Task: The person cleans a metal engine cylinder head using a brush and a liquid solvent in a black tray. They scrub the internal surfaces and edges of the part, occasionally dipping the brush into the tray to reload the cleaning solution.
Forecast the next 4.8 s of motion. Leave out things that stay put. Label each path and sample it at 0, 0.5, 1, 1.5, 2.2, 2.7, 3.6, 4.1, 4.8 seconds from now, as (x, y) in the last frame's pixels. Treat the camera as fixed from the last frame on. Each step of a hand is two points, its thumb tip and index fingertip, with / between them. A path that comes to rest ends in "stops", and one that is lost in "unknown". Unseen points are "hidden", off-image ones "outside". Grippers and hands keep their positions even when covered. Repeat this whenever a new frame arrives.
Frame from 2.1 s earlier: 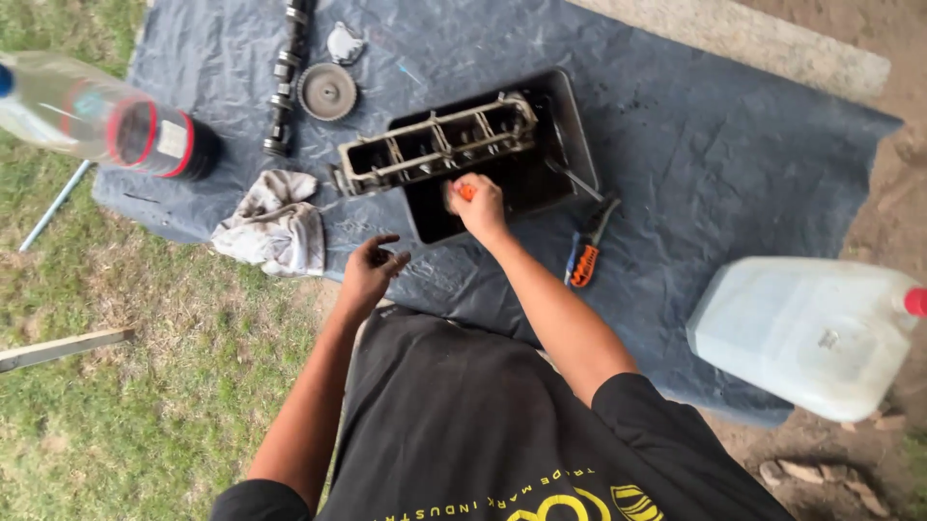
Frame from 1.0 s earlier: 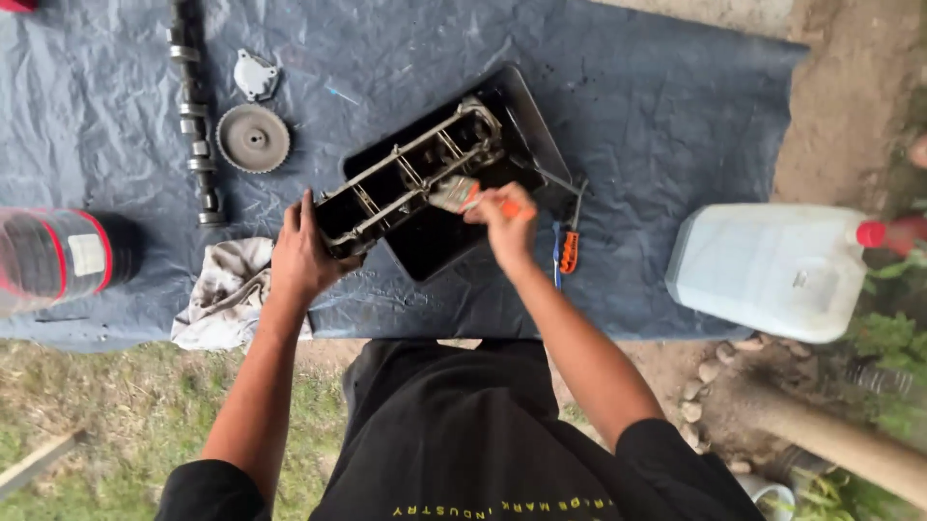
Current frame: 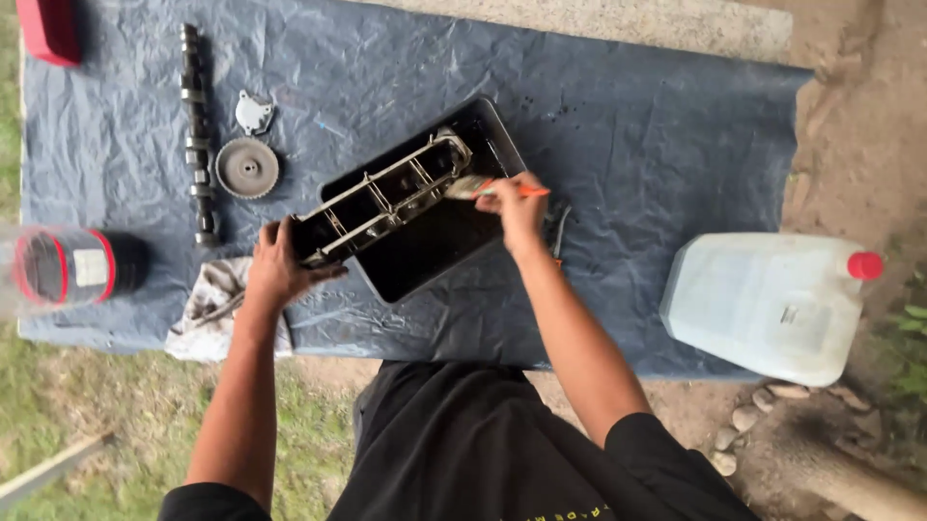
orange-handled paintbrush: (492, 188) (510, 156) (484, 173) (489, 170) (506, 175) (476, 195) (447, 213) (397, 246) (394, 256)
left hand: (346, 276)/(290, 217) (347, 272)/(294, 222) (342, 271)/(288, 216) (344, 272)/(291, 220) (342, 272)/(286, 217) (341, 273)/(284, 216) (341, 274)/(287, 217) (328, 282)/(285, 217) (325, 282)/(284, 218)
right hand: (493, 185)/(497, 188) (508, 154)/(513, 153) (482, 168)/(487, 170) (487, 164)/(492, 166) (502, 168)/(508, 169) (466, 195)/(468, 199) (448, 214)/(450, 219) (390, 245)/(393, 253) (393, 255)/(399, 261)

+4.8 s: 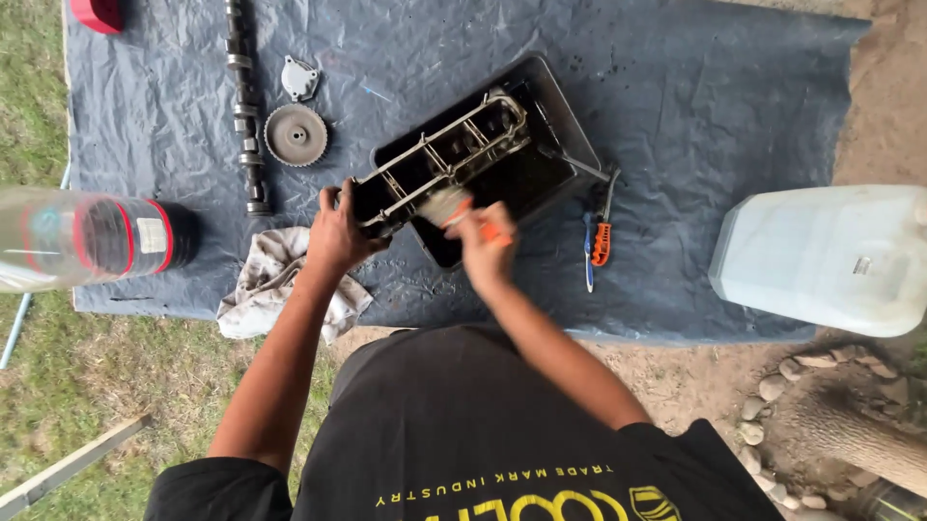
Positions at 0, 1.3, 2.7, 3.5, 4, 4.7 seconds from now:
metal engine cylinder head: (439, 162) (441, 163) (451, 149) (450, 150) (463, 140) (469, 137)
orange-handled paintbrush: (463, 217) (490, 193) (519, 193) (490, 183) (495, 169) (502, 204)
left hand: (388, 246)/(348, 182) (393, 245)/(351, 181) (378, 225)/(374, 168) (369, 213)/(383, 179) (396, 218)/(399, 178) (420, 226)/(407, 158)
right hand: (462, 216)/(468, 222) (488, 192)/(490, 200) (514, 193)/(518, 192) (480, 183)/(486, 181) (491, 176)/(494, 172) (490, 208)/(490, 198)

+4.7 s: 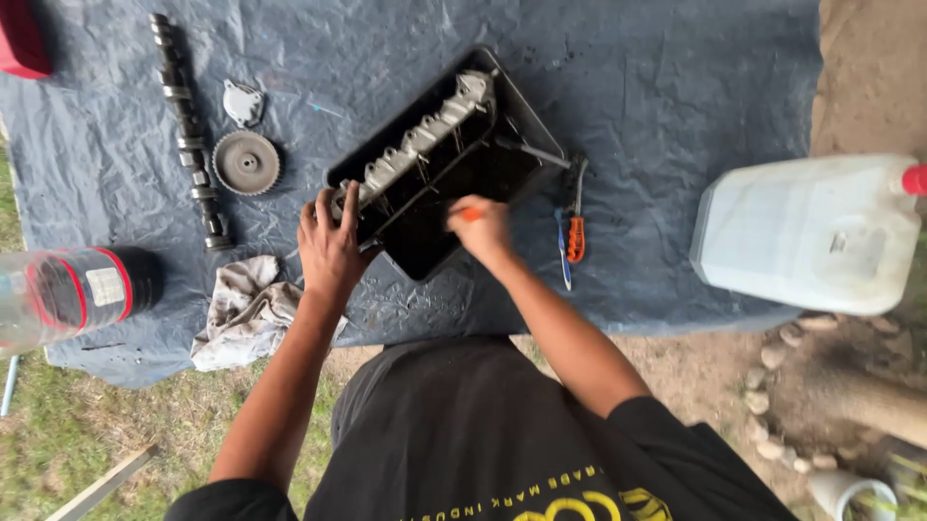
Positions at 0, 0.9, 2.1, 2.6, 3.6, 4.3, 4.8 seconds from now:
orange-handled paintbrush: (463, 214) (494, 127) (470, 162) (483, 157) (473, 157) (482, 194) (448, 205)
right hand: (451, 219)/(450, 209) (485, 124)/(489, 118) (461, 161)/(461, 157) (476, 153)/(478, 152) (465, 152)/(465, 153) (478, 188)/(477, 189) (440, 202)/(442, 202)

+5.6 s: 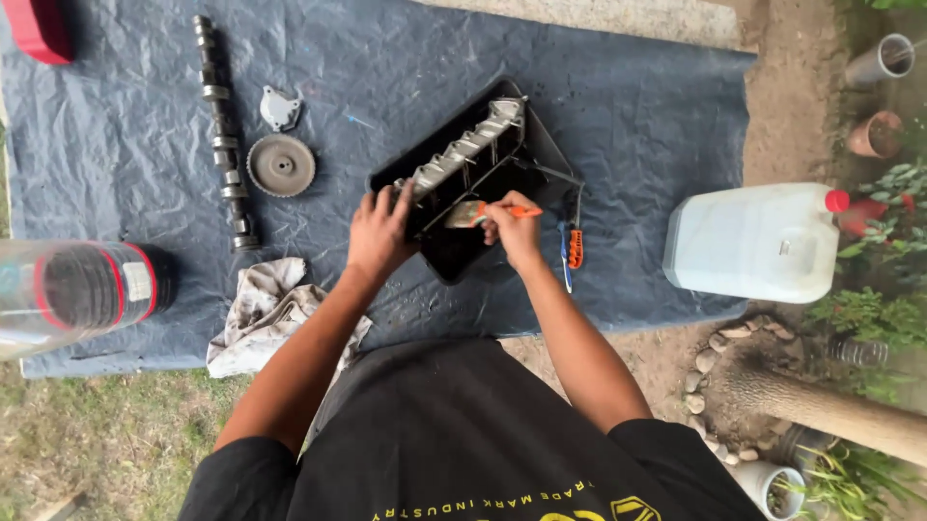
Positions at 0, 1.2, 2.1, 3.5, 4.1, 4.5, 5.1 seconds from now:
orange-handled paintbrush: (491, 213) (492, 135) (488, 138) (446, 136) (466, 221) (468, 209) (445, 148)
left hand: (414, 245)/(412, 182) (408, 213)/(378, 178) stops
right hand: (487, 208)/(490, 209) (487, 133)/(489, 128) (481, 139)/(486, 138) (441, 143)/(444, 140) (463, 225)/(459, 218) (466, 218)/(461, 212) (438, 151)/(440, 146)

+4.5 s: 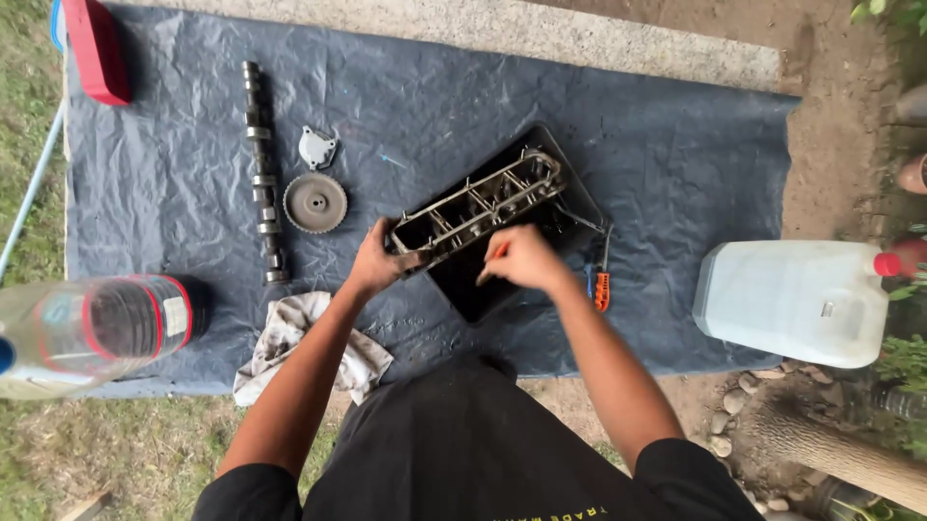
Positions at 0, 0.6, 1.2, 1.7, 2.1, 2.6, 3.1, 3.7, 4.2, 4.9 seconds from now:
metal engine cylinder head: (475, 211) (470, 212) (472, 216) (473, 214) (477, 213) (482, 209) (479, 210) (477, 210) (478, 208) (489, 224)
orange-handled paintbrush: (494, 258) (474, 196) (464, 198) (463, 200) (520, 144) (539, 156) (545, 149) (558, 196) (495, 257) (560, 154)
left hand: (431, 258)/(403, 224) (428, 258)/(402, 224) (429, 260)/(401, 227) (428, 258)/(401, 227) (431, 259)/(403, 225) (432, 256)/(405, 222) (435, 256)/(406, 222) (431, 257)/(402, 224) (430, 254)/(402, 219) (443, 282)/(414, 233)
right hand: (491, 267)/(486, 260) (466, 198)/(469, 194) (461, 199)/(459, 194) (460, 205)/(463, 207) (514, 140)/(516, 141) (534, 162)/(534, 157) (537, 149)/(540, 150) (555, 193)/(560, 194) (490, 260)/(491, 255) (552, 148)/(554, 152)

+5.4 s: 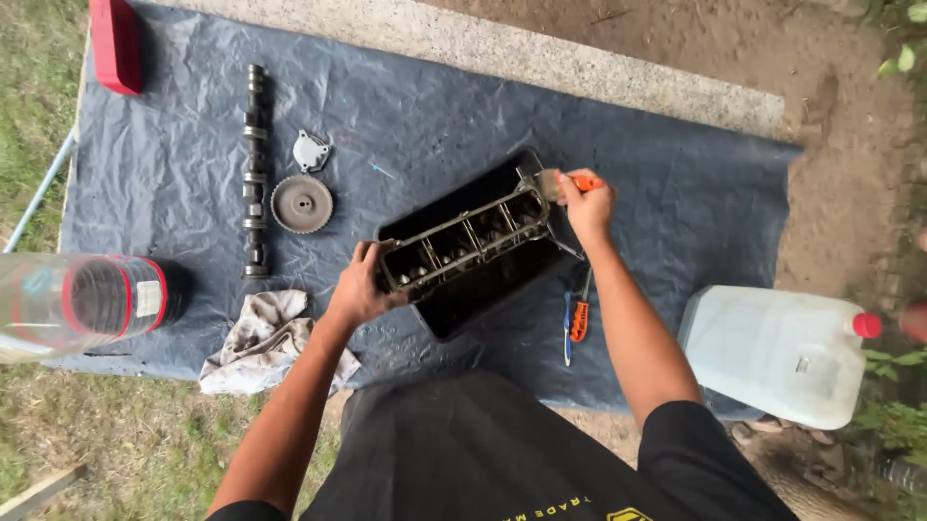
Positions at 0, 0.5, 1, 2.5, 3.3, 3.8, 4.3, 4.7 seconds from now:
metal engine cylinder head: (465, 243) (471, 255) (476, 261) (464, 246) (463, 250) (466, 249) (467, 257) (461, 251)
orange-handled paintbrush: (566, 184) (576, 191) (491, 228) (484, 299) (522, 265) (548, 259) (535, 280) (503, 289)
left hand: (413, 299)/(393, 245) (414, 323)/(409, 268) (417, 321)/(422, 289) (396, 250)/(379, 256) (400, 254)/(394, 274) (399, 259)/(387, 272) (410, 292)/(379, 264) (403, 285)/(375, 264)
right hand: (560, 177)/(561, 178) (568, 183)/(570, 185) (488, 230)/(489, 225) (476, 298)/(481, 294) (511, 266)/(518, 263) (541, 256)/(543, 252) (529, 278)/(531, 279) (499, 290)/(502, 291)

